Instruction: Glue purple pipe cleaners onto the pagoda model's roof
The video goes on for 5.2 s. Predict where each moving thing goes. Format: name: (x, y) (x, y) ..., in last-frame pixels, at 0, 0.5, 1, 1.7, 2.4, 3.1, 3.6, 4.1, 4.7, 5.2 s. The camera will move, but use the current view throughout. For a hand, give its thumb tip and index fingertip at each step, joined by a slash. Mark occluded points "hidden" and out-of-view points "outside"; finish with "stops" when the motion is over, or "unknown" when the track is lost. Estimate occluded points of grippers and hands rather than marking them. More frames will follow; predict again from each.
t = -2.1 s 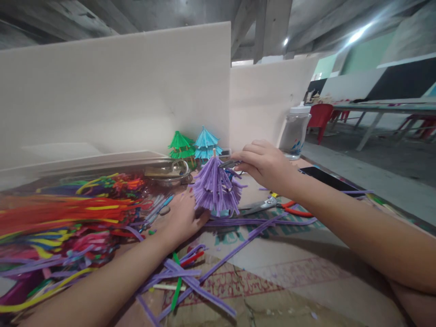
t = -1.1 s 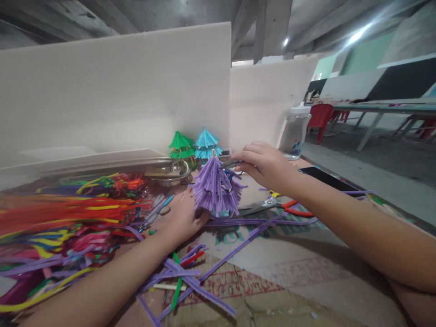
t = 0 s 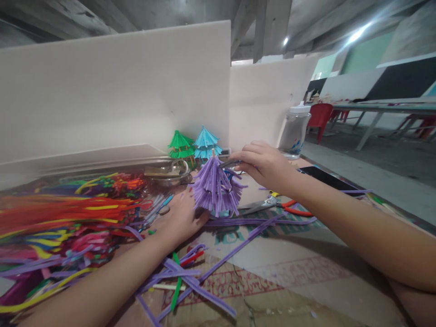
purple pagoda model: (215, 186) (215, 186) (215, 187) (215, 187) (215, 184) (214, 181) (208, 179) (208, 176) (216, 181) (221, 185)
small metal snips: (230, 164) (229, 164) (229, 165) (230, 158) (249, 185) stops
red-handled scissors: (279, 205) (279, 205) (279, 205) (279, 205) (279, 205) (279, 205) (287, 193) (293, 184) (277, 194) (273, 200)
left hand: (206, 209)/(209, 190) (206, 209)/(209, 193) (205, 209)/(208, 194) (206, 209)/(207, 195) (207, 208)/(204, 203) (205, 205)/(205, 198) (201, 197)/(200, 200) (201, 197)/(200, 198) (204, 201)/(203, 192) (206, 204)/(202, 196)
right hand: (234, 165)/(228, 162) (234, 165)/(229, 163) (234, 165)/(229, 161) (239, 158)/(231, 153) (244, 168)/(239, 163) (254, 189)/(243, 188) unknown

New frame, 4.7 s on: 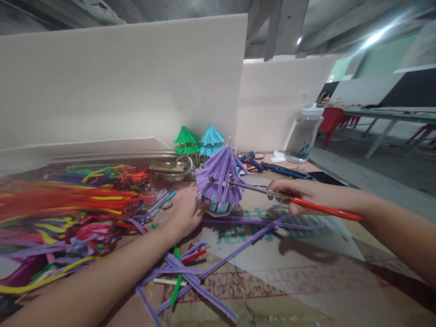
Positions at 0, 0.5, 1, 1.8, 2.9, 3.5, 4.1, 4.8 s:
purple pagoda model: (221, 180) (226, 185) (227, 186) (227, 186) (212, 176) stops
red-handled scissors: (286, 198) (282, 204) (282, 205) (280, 206) hidden (278, 207) stops
long purple pipe cleaner: (292, 227) (292, 227) (292, 227) (292, 227) (292, 227) (256, 214) (282, 195) (280, 198)
left hand: (208, 199)/(207, 190) (209, 203)/(206, 194) (211, 204)/(208, 198) (211, 205)/(209, 200) (207, 198)/(204, 191) stops
right hand: (283, 213)/(276, 204) (284, 218)/(267, 207) (282, 224)/(265, 209) (273, 221)/(264, 209) unknown

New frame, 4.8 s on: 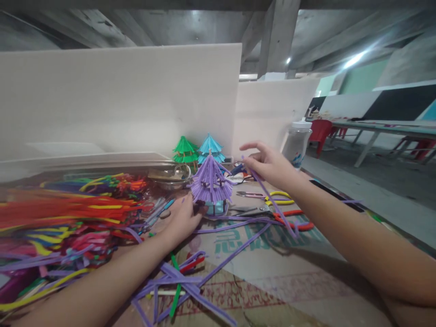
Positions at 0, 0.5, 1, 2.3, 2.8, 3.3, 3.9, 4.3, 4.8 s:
long purple pipe cleaner: (274, 205) (262, 224) stops
blue hot glue gun: (238, 169) (238, 169) (238, 169) (238, 169) (238, 169) (238, 169) (242, 168) (243, 168) (248, 158)
right hand: (241, 159)/(239, 151) (246, 169)/(242, 165) (242, 177)/(244, 181) (253, 192)/(256, 195) (261, 194)/(256, 191) (262, 190)/(263, 191) (255, 181)/(256, 172) (250, 182)/(248, 171) (250, 167)/(253, 167)

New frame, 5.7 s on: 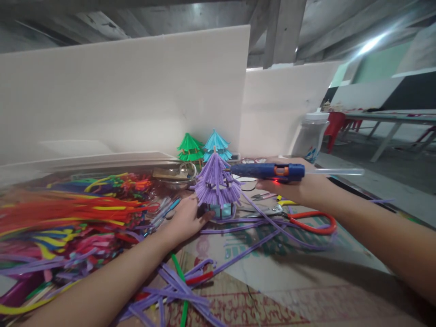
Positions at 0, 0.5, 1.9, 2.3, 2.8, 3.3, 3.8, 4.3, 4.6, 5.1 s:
blue hot glue gun: (269, 172) (265, 172) (261, 180) stops
right hand: (253, 184)/(256, 180) (250, 184)/(252, 178) (251, 188)/(255, 182) (250, 188)/(255, 183) (250, 189)/(258, 186) (250, 192)/(257, 184) (250, 193)/(257, 185) (251, 190)/(256, 180) stops

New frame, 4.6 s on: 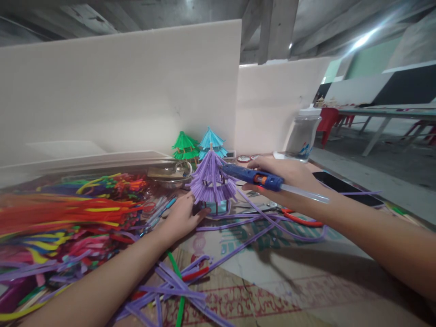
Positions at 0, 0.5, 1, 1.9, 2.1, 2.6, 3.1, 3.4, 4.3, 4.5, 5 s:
blue hot glue gun: (253, 176) (254, 175) (255, 176) (256, 172) (261, 166) (259, 168) (256, 172) (254, 173) (254, 173) (254, 174) (253, 180)
right hand: (244, 187)/(247, 172) (245, 184)/(247, 170) (248, 184)/(247, 170) (248, 181)/(247, 168) (246, 179)/(248, 169) (246, 179)/(247, 160) (244, 182)/(246, 165) (244, 184)/(245, 165) (244, 185)/(247, 169) (245, 185)/(247, 169) (247, 189)/(245, 173)

